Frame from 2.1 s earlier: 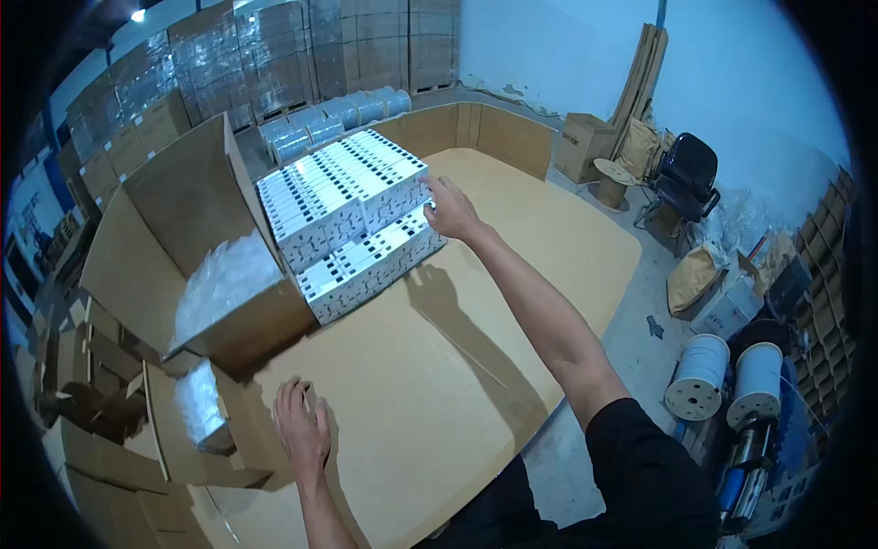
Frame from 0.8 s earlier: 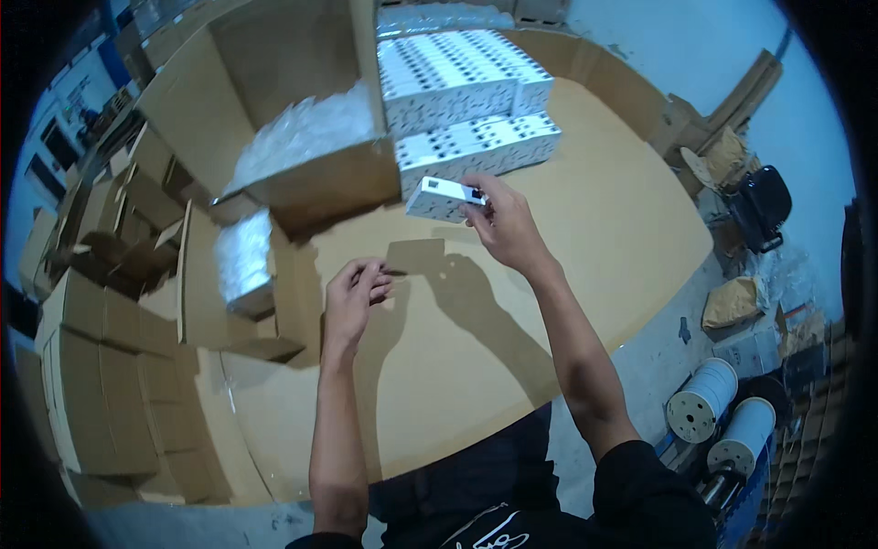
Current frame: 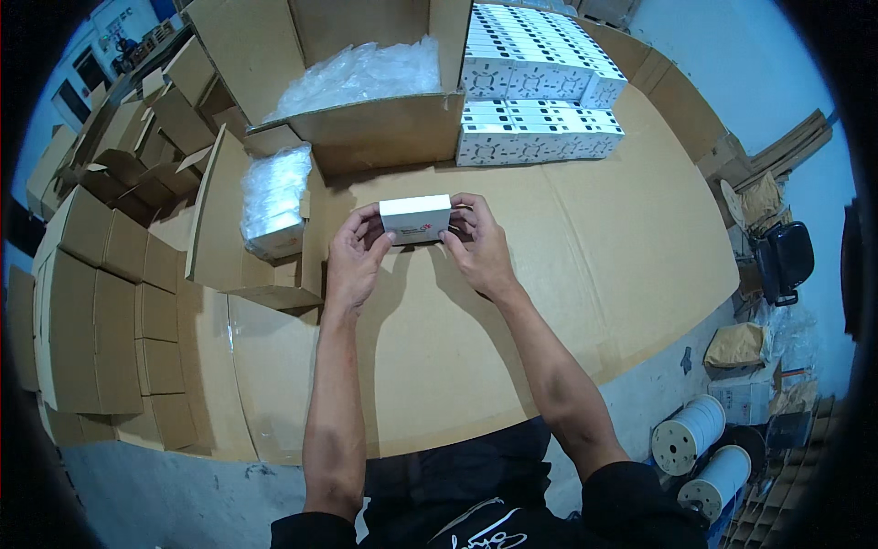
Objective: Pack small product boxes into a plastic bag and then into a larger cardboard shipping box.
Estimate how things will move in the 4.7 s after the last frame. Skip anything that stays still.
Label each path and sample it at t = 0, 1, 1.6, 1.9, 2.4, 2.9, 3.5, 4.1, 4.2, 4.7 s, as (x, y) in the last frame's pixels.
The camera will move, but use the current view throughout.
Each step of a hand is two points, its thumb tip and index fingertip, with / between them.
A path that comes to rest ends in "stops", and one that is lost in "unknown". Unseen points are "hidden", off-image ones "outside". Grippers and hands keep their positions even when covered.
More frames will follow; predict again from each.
clear plastic bag: hidden hidden hidden hidden outside (427, 209) (431, 296) (436, 292) (441, 289) (438, 285)
left hand: (393, 235)/(384, 207) (356, 208)/(357, 197) (387, 48)/(385, 36) (383, 70)/(383, 55) (356, 2)/outside (414, 213)/(413, 173) (394, 264)/(397, 257) (399, 277)/(403, 282) (398, 276)/(402, 283) (396, 275)/(401, 290)
right hand: (444, 232)/(452, 203) (465, 244)/(462, 211) (461, 248)/(461, 226) (458, 253)/(459, 229) (455, 250)/(457, 227) (480, 236)/(475, 229) (445, 294)/(465, 304) (452, 287)/(460, 284) (454, 287)/(459, 272) (455, 307)/(457, 286)

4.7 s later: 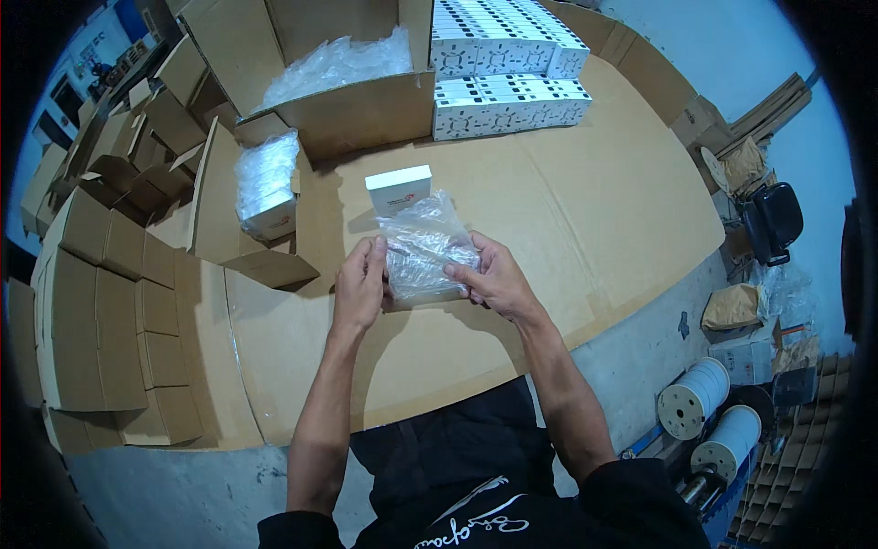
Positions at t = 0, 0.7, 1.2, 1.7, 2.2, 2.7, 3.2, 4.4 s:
clear plastic bag: (427, 250) (432, 282) (433, 282) (428, 286) (429, 288) (426, 286) (421, 282) (415, 244)
left hand: (385, 244)/(392, 259) (396, 243)/(396, 249) (397, 244)/(397, 243) (400, 248)/(389, 240) (404, 250)/(391, 240) (404, 255)/(393, 244) (387, 240)/(371, 233) (420, 283)/(405, 253)
right hand: (445, 268)/(444, 251) (454, 235)/(448, 243) (449, 238)/(449, 235) (427, 253)/(432, 234) (429, 241)/(434, 236) (413, 243)/(414, 251) (419, 261)/(413, 250) (456, 175)/(447, 138)

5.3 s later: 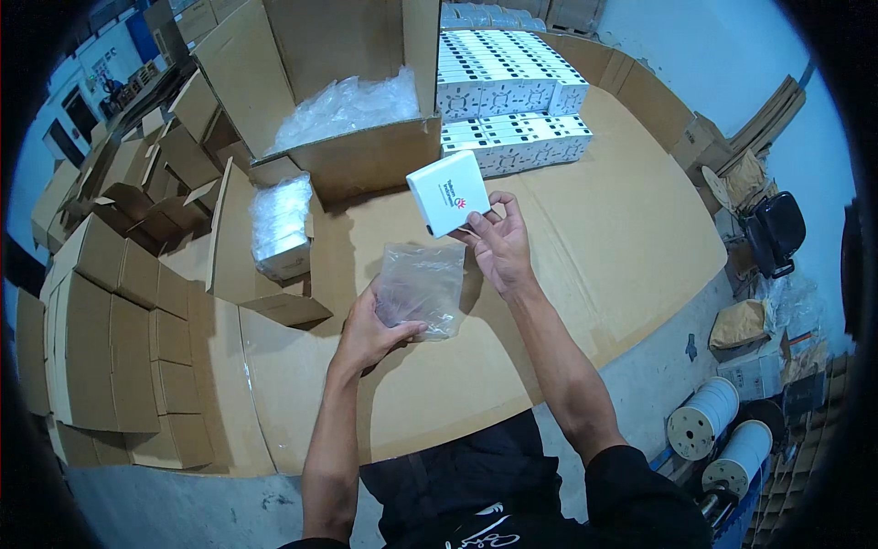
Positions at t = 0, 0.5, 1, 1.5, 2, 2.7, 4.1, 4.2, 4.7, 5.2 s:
small white product box: (449, 194) (433, 214) (441, 234) (431, 248) (418, 267) stops
clear plastic bag: (421, 290) (416, 285) (420, 288) (420, 284) (416, 282) (413, 265) stops
left hand: (425, 325)/(407, 283) (423, 320)/(404, 285) (422, 320)/(403, 287) (421, 312)/(402, 276) (401, 274)/(399, 268) (385, 248)/(392, 243) (398, 257)/(398, 249) (395, 257)/(395, 251) (391, 253)/(381, 257) (390, 253)/(379, 254)
right hand: (472, 216)/(486, 199) (465, 229)/(475, 211) (470, 235)/(483, 219) (455, 244)/(466, 227) (444, 242)/(438, 237) (433, 232)/(419, 229) (436, 256)/(428, 245) (437, 256)/(430, 248) (432, 246)/(439, 239) (446, 258)/(435, 254)

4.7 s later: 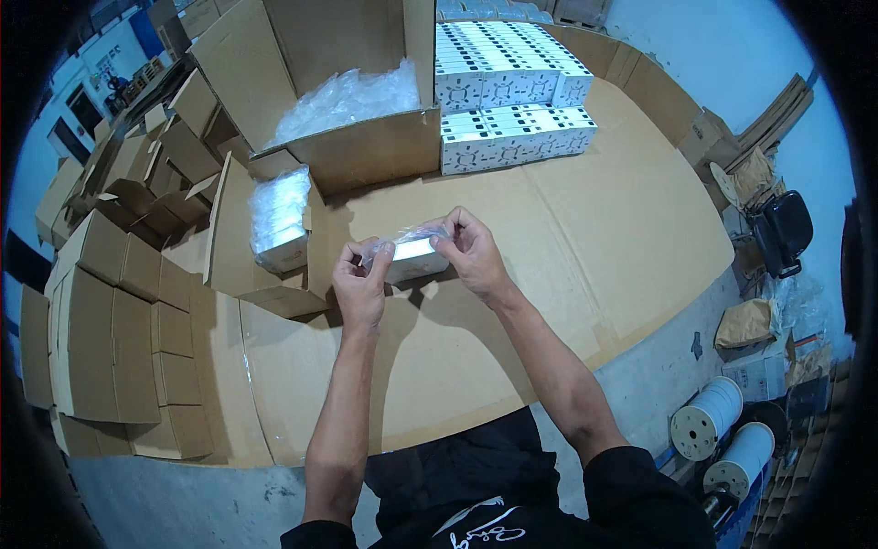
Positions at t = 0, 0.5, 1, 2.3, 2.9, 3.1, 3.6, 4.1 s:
small white product box: (414, 258) (413, 258) (414, 256) (425, 238) (287, 220) (280, 240) (286, 255) (282, 260)
clear plastic bag: (412, 254) (410, 254) (410, 252) (420, 237) (282, 217) (276, 238) (284, 253) (280, 257)
left hand: (390, 246)/(379, 250) (388, 246)/(378, 247) (393, 264)/(373, 261) (415, 305)/(390, 268) (408, 345)/(389, 315) stops
right hand: (430, 239)/(438, 232) (444, 252)/(433, 248) (441, 245)/(430, 235) (457, 229)/(449, 217) (333, 218)/(325, 199) (318, 230)/(308, 211) (311, 249)/(308, 238) (300, 258)/(300, 242)

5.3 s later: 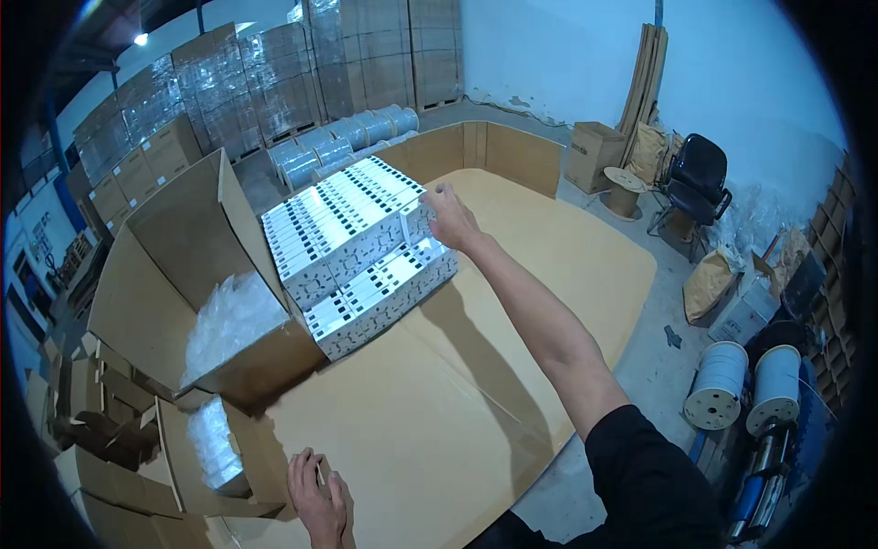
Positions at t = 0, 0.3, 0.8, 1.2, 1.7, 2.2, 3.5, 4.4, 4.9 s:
small white product box: (417, 220) (426, 231) (372, 341) (308, 434) (313, 425) (319, 429) (314, 436) stops
left hand: (332, 478)/(319, 461) (329, 473)/(320, 459) (319, 440)/(306, 426) (297, 440)/(299, 427) (313, 439)/(293, 420) (320, 446)/(302, 428) (221, 295)/(214, 292) (185, 273)/(173, 267) (179, 267)/(173, 273)
right hand: (437, 218)/(421, 195) (442, 227)/(431, 211) (393, 341)/(386, 322) (340, 438)/(323, 425) (348, 420)/(341, 396) (356, 425)/(343, 401) (377, 429)/(365, 404) stops

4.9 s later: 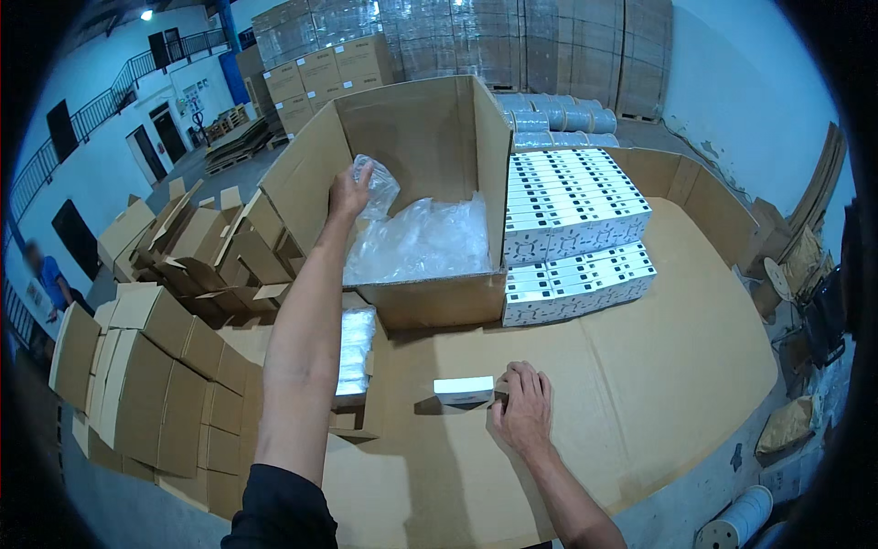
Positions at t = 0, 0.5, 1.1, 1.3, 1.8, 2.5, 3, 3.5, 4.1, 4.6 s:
clear plastic bag: (375, 187) (379, 199) (453, 429) (462, 440) (460, 452) (465, 459) (467, 464) (466, 471) (472, 470) (476, 451)
left hand: (382, 167)/(369, 171) (353, 180)/(368, 186) (430, 412)/(442, 408) (441, 421)/(452, 418) (424, 424)/(433, 426) (428, 432)/(432, 429) (433, 434)/(434, 430) (464, 466)/(435, 430) (476, 462)/(445, 436) (463, 448)/(447, 452)
right hand: (505, 403)/(508, 379) (509, 397)/(511, 375) (479, 434)/(472, 424) (472, 436)/(467, 429) (485, 430)/(482, 429) (489, 439)/(493, 424) (469, 453)/(471, 430) (454, 454)/(452, 441) (457, 452)/(450, 441) (472, 440)/(458, 421)

